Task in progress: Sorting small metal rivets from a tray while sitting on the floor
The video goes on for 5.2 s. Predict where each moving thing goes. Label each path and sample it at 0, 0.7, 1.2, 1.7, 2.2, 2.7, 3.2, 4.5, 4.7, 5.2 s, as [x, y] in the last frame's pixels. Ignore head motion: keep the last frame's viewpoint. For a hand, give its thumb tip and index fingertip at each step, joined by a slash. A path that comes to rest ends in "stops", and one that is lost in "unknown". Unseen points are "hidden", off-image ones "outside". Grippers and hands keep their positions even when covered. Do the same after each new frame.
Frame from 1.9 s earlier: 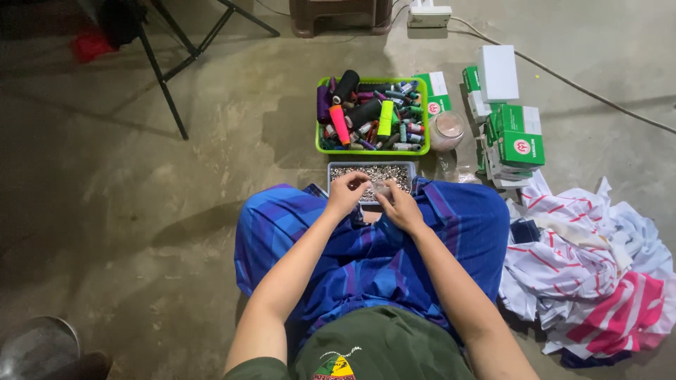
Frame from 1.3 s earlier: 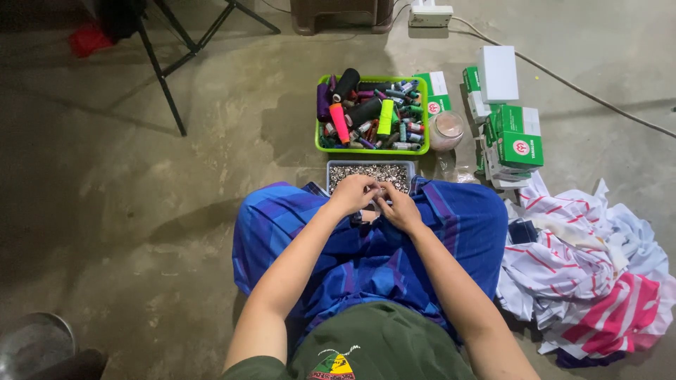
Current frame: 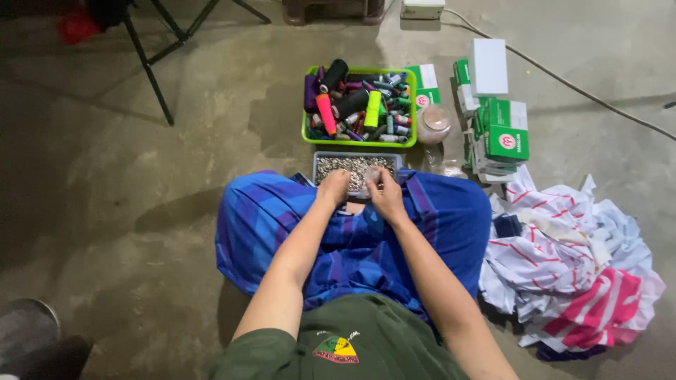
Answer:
small clear plastic bag: [372, 175] [354, 175] [373, 178] [369, 178] [357, 181] [358, 189] [357, 199] [372, 175] stops
left hand: [346, 184]/[348, 180] [357, 180]/[353, 184] [351, 185]/[348, 182] [348, 175]/[348, 171] [356, 170]/[354, 166] [359, 187]/[358, 184] [366, 192]/[363, 191] [347, 182]/[345, 182] stops
right hand: [368, 182]/[373, 168] [352, 180]/[357, 166] [367, 182]/[373, 179] [361, 184]/[372, 172] [351, 188]/[357, 175] [356, 193]/[354, 176] [354, 193]/[355, 180] [364, 176]/[369, 168] stops

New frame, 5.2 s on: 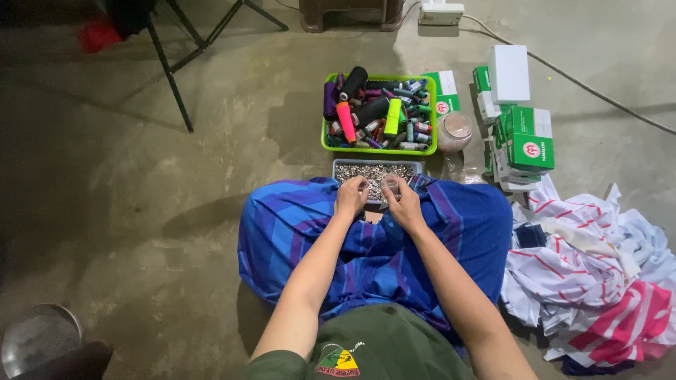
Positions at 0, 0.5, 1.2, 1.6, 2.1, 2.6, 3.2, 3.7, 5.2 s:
left hand: [367, 190]/[366, 186] [367, 178]/[367, 174] [369, 186]/[373, 181] [394, 181]/[394, 182] [385, 189]/[387, 189] [373, 186]/[375, 178] [382, 184]/[381, 182] [386, 187]/[385, 188] [371, 186]/[372, 181]
right hand: [382, 188]/[386, 179] [378, 191]/[380, 182] [385, 186]/[388, 178] [397, 179]/[401, 175] [394, 181]/[399, 176] [383, 188]/[387, 180] [381, 195]/[381, 183] [384, 193]/[380, 181] [383, 187]/[388, 180]

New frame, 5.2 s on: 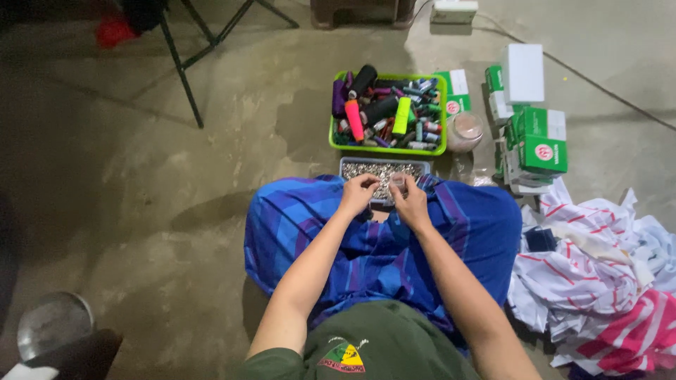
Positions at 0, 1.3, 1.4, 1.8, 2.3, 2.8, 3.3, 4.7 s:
small clear plastic bag: [397, 184] [389, 190] [389, 190] [388, 193] [376, 207] [368, 227] [367, 234] [363, 184]
left hand: [377, 185]/[378, 180] [391, 181]/[391, 177] [390, 182]/[390, 176] [389, 187]/[387, 187] [383, 202]/[383, 200] [375, 234]/[371, 213] [383, 234]/[380, 224] [372, 189]/[367, 174]
right hand: [389, 185]/[394, 178] [385, 197]/[388, 189] [386, 197]/[387, 188] [386, 195]/[384, 185] [379, 211]/[378, 201] [366, 238]/[372, 244] [372, 254]/[369, 248] [386, 195]/[386, 187]

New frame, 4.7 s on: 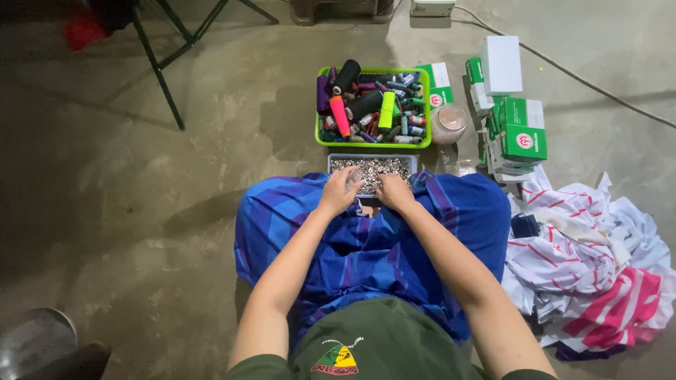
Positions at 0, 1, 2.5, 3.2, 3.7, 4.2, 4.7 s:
small clear plastic bag: [354, 178] [357, 185] [359, 184] [363, 191] [350, 178] [357, 181] [359, 182]
left hand: [363, 183]/[358, 169] [365, 191]/[360, 174] [364, 191]/[361, 175] [367, 198]/[365, 179] [354, 178]/[353, 163] [364, 187]/[359, 168] [363, 187]/[362, 173]

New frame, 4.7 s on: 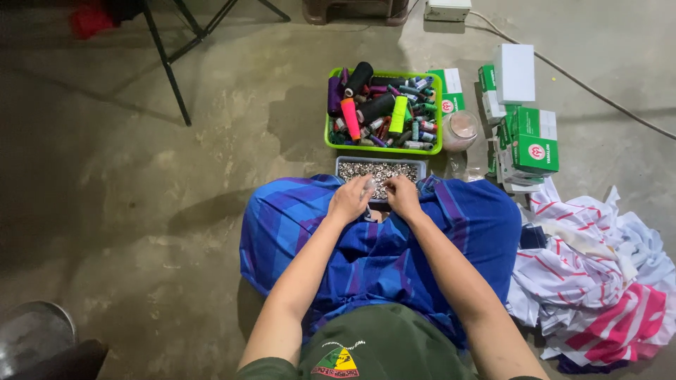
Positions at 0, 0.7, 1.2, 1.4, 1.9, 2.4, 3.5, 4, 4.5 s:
small clear plastic bag: [369, 186] [371, 194] [368, 184] [372, 171] [370, 181] hidden [360, 188] [372, 193] [374, 195]
left hand: [372, 191]/[373, 177] [375, 199]/[374, 183] [373, 187]/[373, 173] [376, 173]/[375, 160] [376, 175]/[377, 166] [379, 191]/[377, 179] [368, 188]/[366, 175] [377, 198]/[374, 179] [377, 202]/[377, 183]

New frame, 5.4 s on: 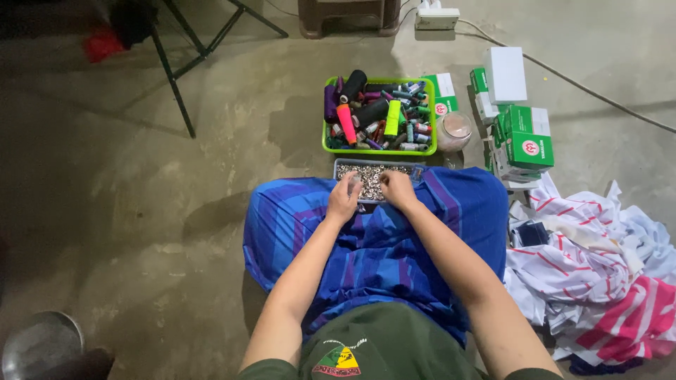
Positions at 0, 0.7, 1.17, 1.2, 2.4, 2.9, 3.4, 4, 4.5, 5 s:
small clear plastic bag: [354, 185] [357, 185] [358, 185] [358, 185] [361, 187] [362, 189] [352, 188] [360, 191] [361, 194] [369, 197]
left hand: [361, 183]/[358, 171] [364, 185]/[361, 174] [365, 186]/[362, 175] [365, 186]/[362, 175] [368, 190]/[366, 178] [372, 192]/[369, 177] [365, 190]/[355, 179] [372, 193]/[364, 182] [372, 195]/[364, 184] [374, 202]/[370, 186]

